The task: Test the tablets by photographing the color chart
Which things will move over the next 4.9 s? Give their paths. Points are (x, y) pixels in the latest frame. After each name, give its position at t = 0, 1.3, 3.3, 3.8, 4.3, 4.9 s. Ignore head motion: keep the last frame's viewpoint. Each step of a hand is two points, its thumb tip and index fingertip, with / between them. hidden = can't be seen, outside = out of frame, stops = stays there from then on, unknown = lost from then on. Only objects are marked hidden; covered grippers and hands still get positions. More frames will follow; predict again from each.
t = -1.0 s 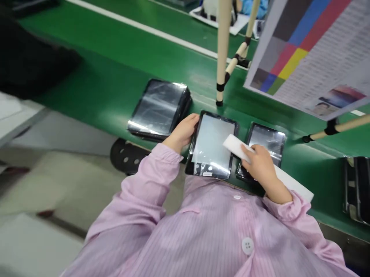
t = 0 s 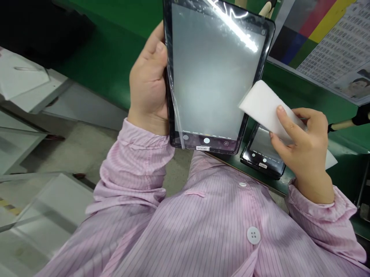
white foam strip: (287, 127) (287, 117) (313, 146) stops
black tablet in film: (213, 77) (197, 86) (231, 129) (233, 124) (232, 126) (174, 87)
stack of black tablets: (165, 82) (165, 82) (165, 82) (165, 82) (165, 82) (175, 98)
left hand: (158, 43)/(173, 15) (151, 56)/(155, 36) (211, 154)/(212, 125) (218, 151)/(217, 119) (216, 150)/(215, 122) (146, 73)/(163, 83)
right hand: (273, 134)/(274, 105) (265, 120)/(255, 98) unknown

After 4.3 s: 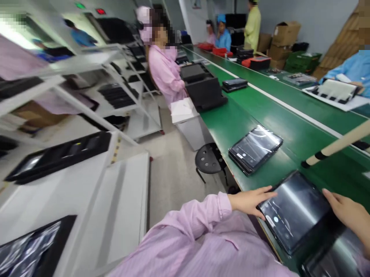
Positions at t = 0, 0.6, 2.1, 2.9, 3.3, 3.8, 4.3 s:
black tablet in film: (294, 209) (253, 149) hidden hidden hidden hidden hidden
stack of black tablets: (256, 148) (251, 158) hidden hidden hidden hidden hidden
black tablet in film: (341, 258) (341, 258) outside outside stops
left hand: (272, 230)/(277, 195) (242, 137)/(246, 143) outside/(338, 237) (262, 235)/(271, 197) (269, 242)/(276, 205) (271, 238)/(282, 227) outside
right hand: (324, 191)/(326, 199) (266, 151)/(272, 155) outside outside outside outside outside

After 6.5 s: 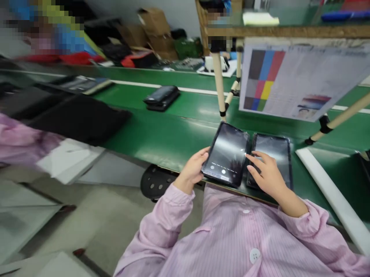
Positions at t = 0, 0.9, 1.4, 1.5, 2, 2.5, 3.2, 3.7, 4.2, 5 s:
black tablet in film: (227, 154) (278, 122) (279, 116) (279, 115) (257, 136) (226, 152) (230, 152) stops
black tablet in film: (272, 162) (272, 162) (272, 162) (272, 162) (272, 162) (272, 162) (272, 162) (269, 166) (272, 149) (273, 121)
left hand: (212, 153)/(213, 148) (262, 171)/(230, 133) (265, 174)/(230, 133) (256, 169)/(231, 132) (224, 152)/(220, 135) (210, 151)/(210, 142) (262, 177)/(256, 156) (262, 163)/(256, 149) (252, 169)/(236, 142) (263, 174)/(229, 135)
right hand: (250, 165)/(245, 157) (317, 138)/(283, 133) (316, 139)/(283, 134) (316, 139)/(285, 133) (311, 142)/(319, 92) (310, 148)/(310, 133) (295, 172)/(296, 164) (282, 159)/(287, 153) (291, 165)/(303, 141) (305, 143)/(276, 131)

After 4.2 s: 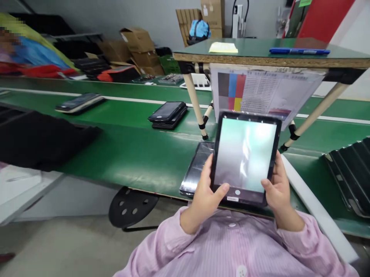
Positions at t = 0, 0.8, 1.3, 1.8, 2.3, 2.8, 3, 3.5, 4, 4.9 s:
black tablet in film: (197, 169) (197, 169) (197, 169) (197, 169) (197, 169) (197, 169) (197, 169) (197, 169) (197, 169) (190, 174)
black tablet in film: (246, 159) (242, 136) (237, 141) (245, 154) (248, 172) (248, 171) (248, 171) (248, 171) (250, 172) (205, 167)
left hand: (226, 182)/(212, 155) (239, 186)/(204, 149) (201, 171)/(202, 151) (216, 168)/(213, 155) (230, 174)/(230, 166) (200, 172)/(205, 165) (203, 173)/(205, 166) (211, 176)/(214, 170) (234, 183)/(233, 167) (193, 165)/(195, 155)
right hand: (262, 174)/(273, 150) (272, 152)/(249, 142) (275, 159)/(254, 141) (279, 160)/(286, 124) (273, 160)/(269, 150) (257, 172)/(249, 167) (262, 174)/(257, 170) (267, 176)/(261, 172) (269, 173)/(269, 163) (228, 163)/(230, 151)

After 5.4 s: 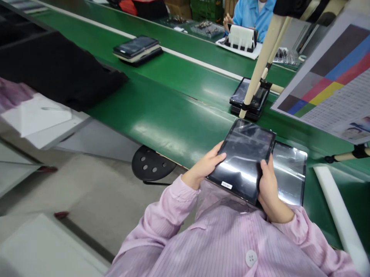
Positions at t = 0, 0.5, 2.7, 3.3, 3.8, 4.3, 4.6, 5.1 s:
white foam strip: (341, 215) (341, 215) (341, 215) (341, 215) (341, 215) (363, 187) (305, 173) (307, 172)
black tablet in film: (241, 166) (193, 135) hidden hidden hidden hidden hidden hidden
black tablet in film: (243, 160) (193, 130) stops
black tablet in film: (249, 93) (249, 93) (299, 163) (278, 166) (240, 158) (246, 155) stops
left hand: (227, 152)/(229, 139) (182, 128)/(182, 121) unknown
right hand: (262, 157)/(266, 149) (198, 129)/(216, 128) (329, 184)/(318, 168) (306, 208)/(299, 176) unknown

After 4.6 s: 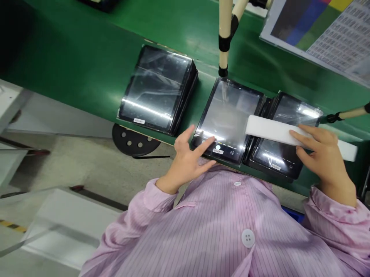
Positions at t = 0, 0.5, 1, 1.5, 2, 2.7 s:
white foam strip: (301, 138) (304, 137) (303, 140) (334, 167) (335, 167) (321, 161)
left hand: (214, 159)/(214, 138) (214, 162)/(219, 149) (253, 171)/(264, 162) (263, 172)/(274, 163) (255, 171)/(273, 164) (224, 164)/(231, 157)
right hand: (295, 144)/(289, 133) (290, 144)/(289, 133) (296, 145)/(288, 136) (329, 172)/(325, 158) (328, 171)/(325, 158) (311, 161)/(324, 153)

